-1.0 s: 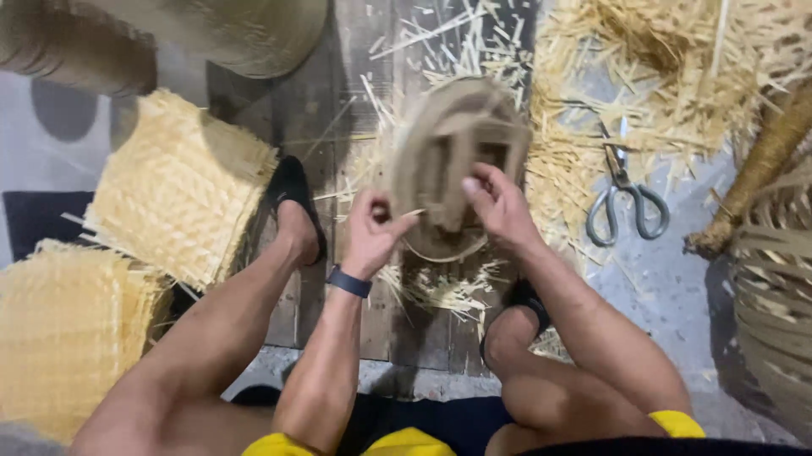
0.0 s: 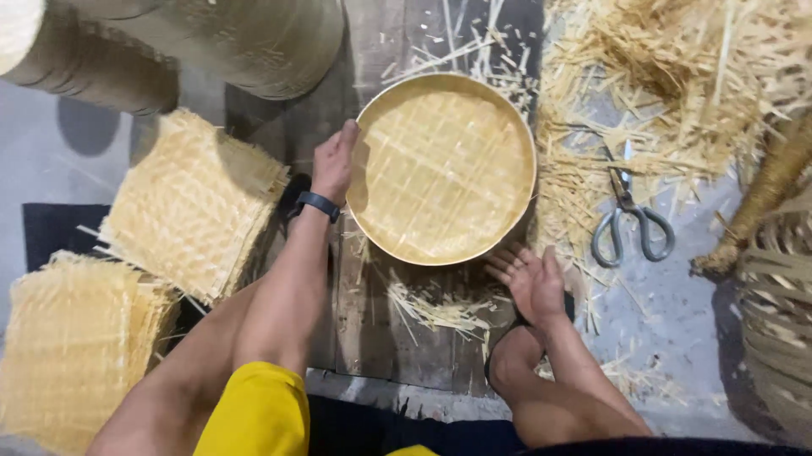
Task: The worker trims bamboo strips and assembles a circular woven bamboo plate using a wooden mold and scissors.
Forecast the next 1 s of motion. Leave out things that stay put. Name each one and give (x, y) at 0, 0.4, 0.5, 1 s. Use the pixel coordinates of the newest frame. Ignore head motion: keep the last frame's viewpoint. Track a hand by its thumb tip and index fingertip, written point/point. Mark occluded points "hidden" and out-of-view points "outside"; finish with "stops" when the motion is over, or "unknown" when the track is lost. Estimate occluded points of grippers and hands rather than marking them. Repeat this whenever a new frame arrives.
circular woven bamboo plate: (441, 168) (458, 173) (458, 173) (475, 77)
left hand: (350, 123)/(361, 131) (434, 158)/(424, 140) (506, 217)/(498, 187) (400, 175)/(412, 156)
right hand: (548, 244)/(511, 239) (520, 278)/(520, 285) (520, 276)/(524, 286) (529, 271)/(528, 275)

